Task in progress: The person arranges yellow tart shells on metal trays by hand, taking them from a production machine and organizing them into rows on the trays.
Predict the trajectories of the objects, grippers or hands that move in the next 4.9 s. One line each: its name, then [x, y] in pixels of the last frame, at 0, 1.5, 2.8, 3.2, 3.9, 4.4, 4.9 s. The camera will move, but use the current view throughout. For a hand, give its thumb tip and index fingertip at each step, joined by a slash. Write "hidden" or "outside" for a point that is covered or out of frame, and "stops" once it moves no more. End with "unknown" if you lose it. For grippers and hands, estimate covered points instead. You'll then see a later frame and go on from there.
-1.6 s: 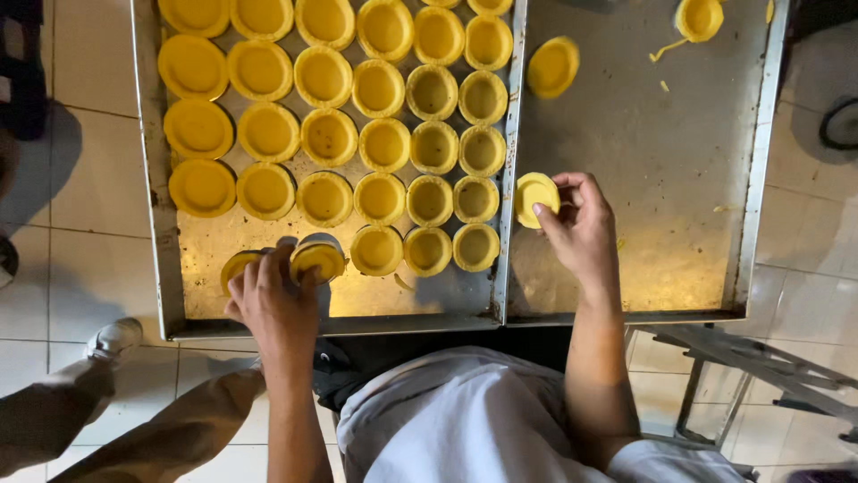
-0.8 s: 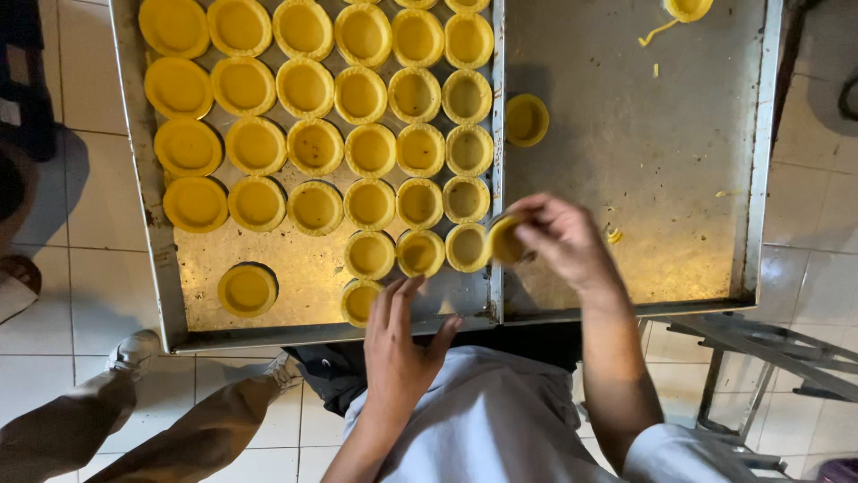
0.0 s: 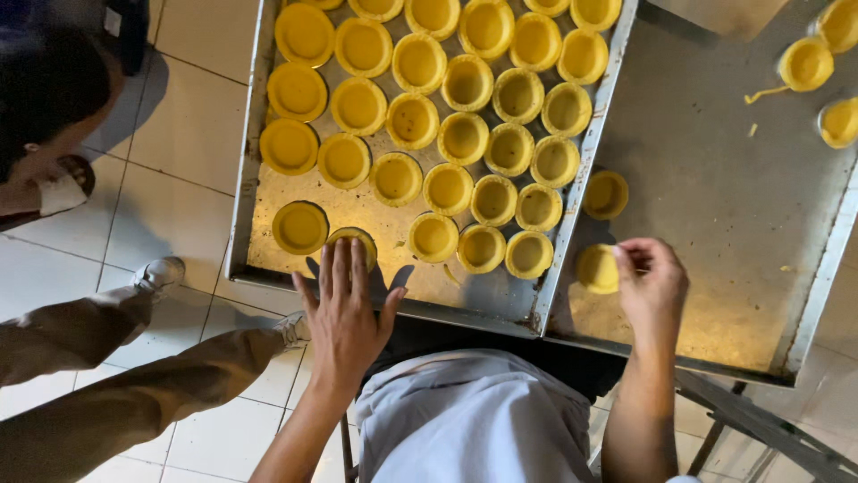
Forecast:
yellow tart shell: [300, 227] [283, 199] stops
yellow tart shell: [351, 248] [338, 211] stops
yellow tart shell: [599, 268] [390, 224] stops
yellow tart shell: [605, 195] [619, 157] [507, 292] [519, 298] stops
yellow tart shell: hidden hidden [613, 175] [613, 258] [457, 289] [463, 294] [473, 292]
yellow tart shell: hidden hidden hidden hidden [610, 171] [536, 299] [535, 276]
left hand: [407, 289]/[362, 242] [363, 247]/[338, 194] [516, 311]/[504, 279] [520, 321]/[506, 282] [454, 293]/[447, 266] [457, 286]/[453, 271] [475, 302]/[456, 271]
right hand: [620, 255]/[630, 247] [628, 168]/[643, 144] [628, 177]/[653, 126] [628, 255]/[617, 217] [619, 185]/[643, 164] [557, 271]/[516, 237] [541, 273]/[518, 235]

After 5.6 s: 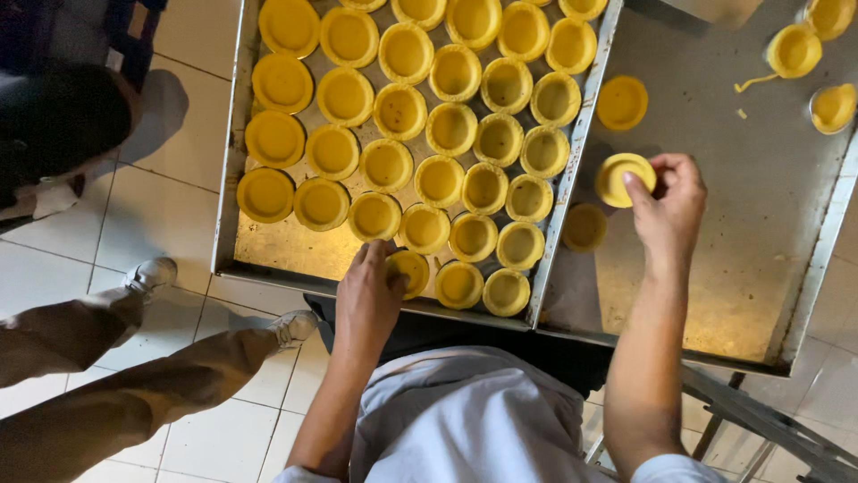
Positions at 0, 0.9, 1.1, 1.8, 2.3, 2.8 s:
yellow tart shell: [625, 180] [352, 263] stops
yellow tart shell: [622, 102] [627, 154] [625, 169] [278, 248] [305, 256] [287, 262]
yellow tart shell: hidden hidden hidden [620, 162] [582, 180] [221, 263]
left hand: [401, 280]/[393, 254] [344, 271]/[338, 242] [361, 271]/[343, 246] [273, 263]/[261, 238] [308, 254]/[281, 237] [219, 265]/[196, 243]
right hand: [627, 176]/[649, 165] [629, 141]/[651, 131] [627, 162]/[658, 151] [614, 165]/[628, 141] [576, 171]/[597, 151] [521, 148]/[537, 111]

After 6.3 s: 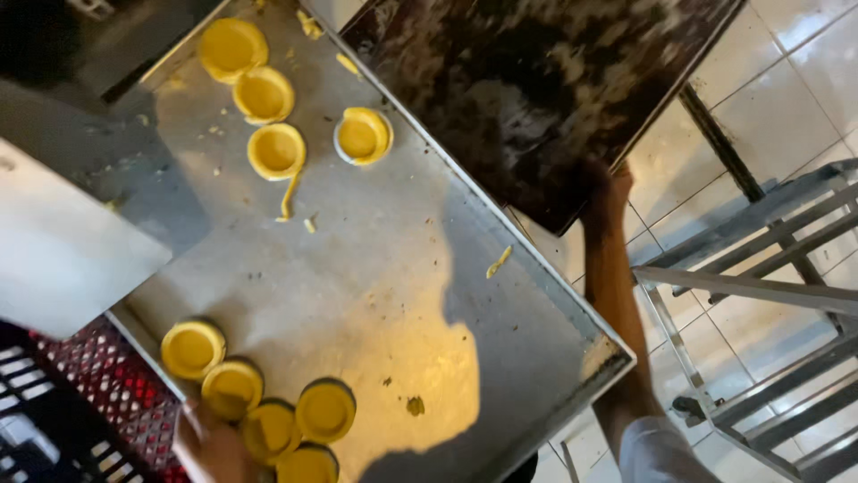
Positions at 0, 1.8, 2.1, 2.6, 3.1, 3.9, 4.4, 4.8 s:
large metal baking tray: [536, 87] outside outside [91, 480] outside stops
yellow tart shell: hidden [320, 234] [313, 278] outside outside outside outside outside
yellow tart shell: hidden hidden hidden [220, 323] outside stops
yellow tart shell: [193, 349] [193, 349] [193, 349] [193, 349] [254, 381] [69, 449] stops
yellow tart shell: [232, 389] [232, 389] [232, 389] [232, 389] [232, 389] [214, 463] outside outside
yellow tart shell: [324, 409] [324, 409] [324, 409] [324, 409] [324, 409] [324, 409] [324, 409] outside
left hand: [189, 408]/[215, 405] outside outside outside outside outside outside outside
right hand: [583, 161]/[595, 156] [287, 267]/[296, 244] [266, 315]/[270, 298] [221, 321]/[215, 294] [257, 371]/[249, 352] [216, 429]/[198, 390] [255, 444]/[238, 387] [279, 482]/[270, 453]

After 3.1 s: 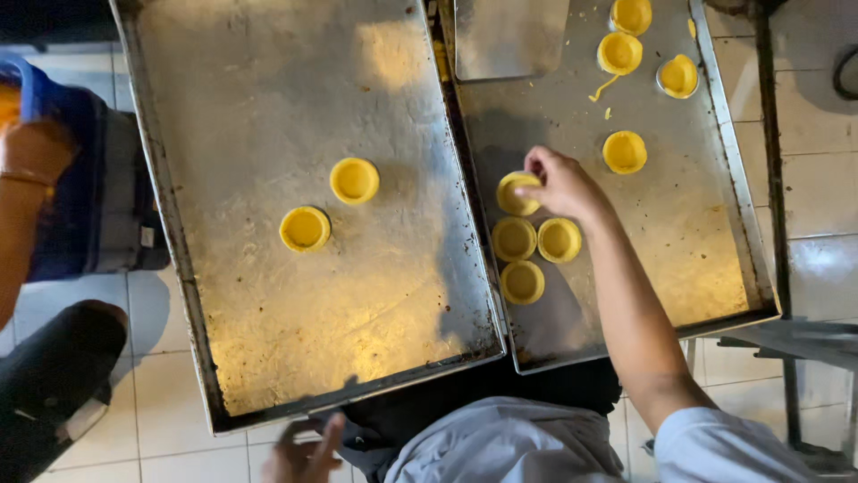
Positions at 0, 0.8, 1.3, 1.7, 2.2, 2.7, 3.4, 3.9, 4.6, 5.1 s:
large metal baking tray: [308, 195] [308, 195] [308, 195] [308, 195] [308, 195] [308, 195] [308, 195] [308, 195] [308, 195] [323, 212]
metal tray with dough scraps: [610, 174] [610, 174] [610, 174] [610, 174] [610, 174] [610, 174] [610, 174] [610, 174] [610, 174] [613, 191]
yellow tart shell: [304, 228] [295, 310] [324, 269] [224, 297] [232, 294] stops
yellow tart shell: [519, 193] [379, 159] [379, 159] [379, 159] [379, 159] [379, 159] [379, 159] [384, 164] stops
yellow tart shell: [513, 239] [447, 233] [343, 230] [256, 253] [260, 251] [260, 251] [260, 251] [293, 236] [289, 174] [289, 174]
yellow tart shell: hidden [497, 186] [422, 252] [379, 301] [379, 301] [389, 281] [351, 299] stops
yellow tart shell: [559, 239] [559, 239] [559, 239] [529, 267] [307, 307] [347, 285] [285, 331] stops
yellow tart shell: hidden hidden hidden [503, 200] [495, 185] [387, 198] [385, 240] [400, 281] stops
yellow tart shell: [521, 282] [521, 282] [521, 282] [521, 282] [521, 282] [522, 314] [450, 323] stops
yellow tart shell: hidden hidden hidden hidden hidden [502, 176] [439, 129] [409, 108] [391, 115] [391, 115]
left hand: [336, 407]/[322, 412] [373, 294]/[310, 275] [403, 258]/[354, 231] [330, 266]/[277, 252] [377, 317]/[331, 285] [414, 326]/[381, 287] [443, 274]/[396, 232] [361, 255]/[316, 214] [253, 199]/[205, 164] [190, 250]/[197, 262]
right hand: [523, 189]/[530, 172] [498, 202]/[502, 171] [526, 226]/[526, 186] [531, 258]/[530, 237] [507, 180]/[508, 153] [525, 314]/[519, 296] [456, 146]/[466, 112] [391, 179]/[382, 136] [444, 139]/[429, 112] [740, 151]/[734, 158]

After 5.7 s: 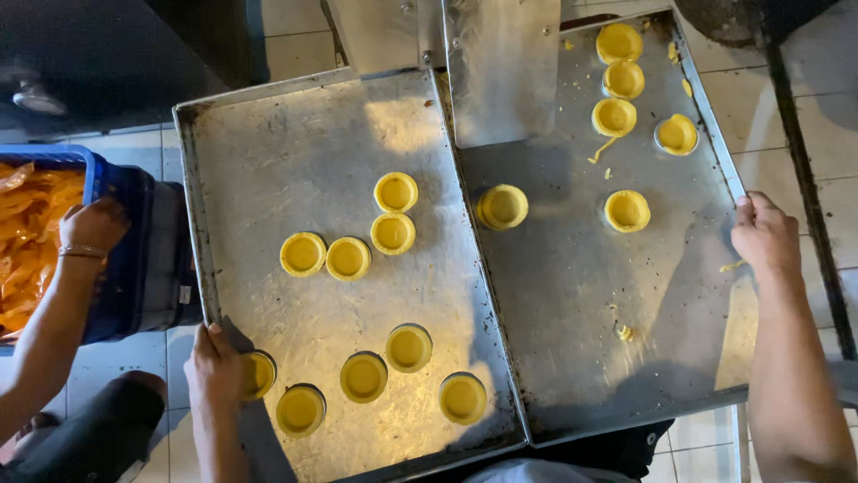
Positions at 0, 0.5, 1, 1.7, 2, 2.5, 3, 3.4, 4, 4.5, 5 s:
yellow tart shell: [347, 259] [347, 259] [347, 259] [347, 259] [347, 259] [345, 254] [279, 329] [288, 317] [253, 339] stops
yellow tart shell: [393, 233] [393, 233] [398, 264] [399, 302] [421, 314] [432, 320] stops
yellow tart shell: [503, 207] [522, 233] [446, 247] [422, 272] [454, 291] [468, 296] stops
yellow tart shell: hidden hidden [515, 263] [515, 265] [490, 258] [272, 149] stops
yellow tart shell: hidden hidden hidden hidden hidden [519, 260] [376, 284] [342, 291] [311, 299] stops
yellow tart shell: hidden hidden hidden hidden hidden hidden [511, 264] [521, 269] [351, 261] stops
yellow tart shell: hidden hidden hidden hidden hidden hidden hidden hidden hidden [449, 200] [300, 171]
left hand: [214, 328]/[221, 332] [399, 277]/[378, 237] [451, 300]/[404, 268] [482, 319]/[436, 279] [515, 343]/[473, 299] [402, 295]/[360, 260] [344, 323]/[290, 309] [363, 330]/[328, 300] [435, 311]/[395, 265] [418, 299]/[374, 266] [422, 310]/[392, 278]
right hand: [747, 199]/[743, 198] [520, 228]/[525, 208] [477, 221]/[478, 209] [513, 269]/[521, 241] [472, 249]/[479, 233] [522, 255]/[538, 234] [509, 228]/[526, 202] [533, 264]/[536, 246] [514, 178]/[538, 158] [445, 201]/[446, 179] [496, 237]/[496, 208]

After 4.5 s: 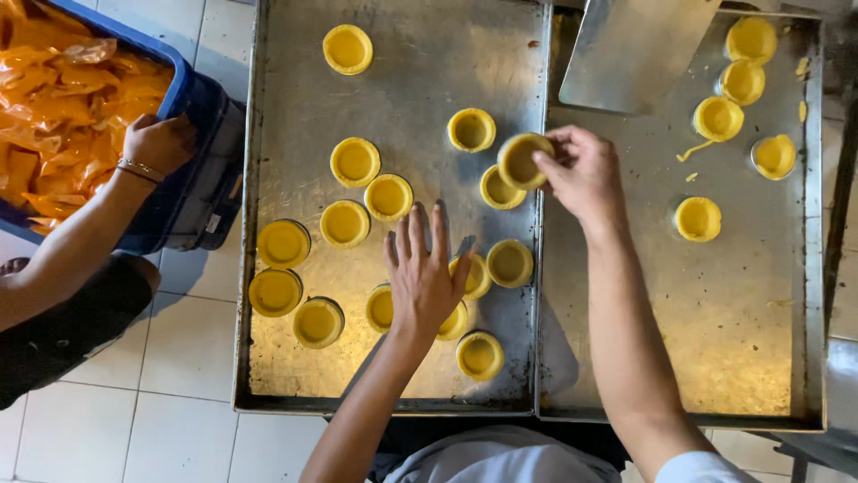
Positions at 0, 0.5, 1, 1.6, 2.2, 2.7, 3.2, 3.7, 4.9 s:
yellow tart shell: [387, 197] [387, 197] [393, 213] [399, 232] [397, 199] stops
yellow tart shell: [526, 160] [380, 80] [380, 80] [380, 80] [380, 80] [371, 86] [310, 103] stops
yellow tart shell: hidden hidden [591, 176] [578, 189] [428, 244] [428, 244] [428, 244] hidden [427, 249]
yellow tart shell: hidden hidden hidden hidden [570, 238] [525, 213] [423, 152] [435, 171] [456, 215]
yellow tart shell: hidden hidden hidden hidden hidden hidden [606, 128] [581, 202] [410, 65]
left hand: [472, 252]/[438, 205] [473, 263]/[453, 222] [474, 249]/[444, 184] [464, 273]/[424, 231] [376, 125]/[347, 102] [375, 93]/[352, 83] [378, 178]/[372, 124] [482, 239]/[455, 179] [471, 308]/[462, 273]
right hand: [532, 158]/[540, 135] [574, 212]/[584, 181] [601, 255]/[618, 221] [590, 192]/[609, 183] [567, 223]/[593, 194] [529, 209]/[539, 185] [611, 174]/[646, 163] [589, 202]/[605, 188] [590, 221]/[601, 213]

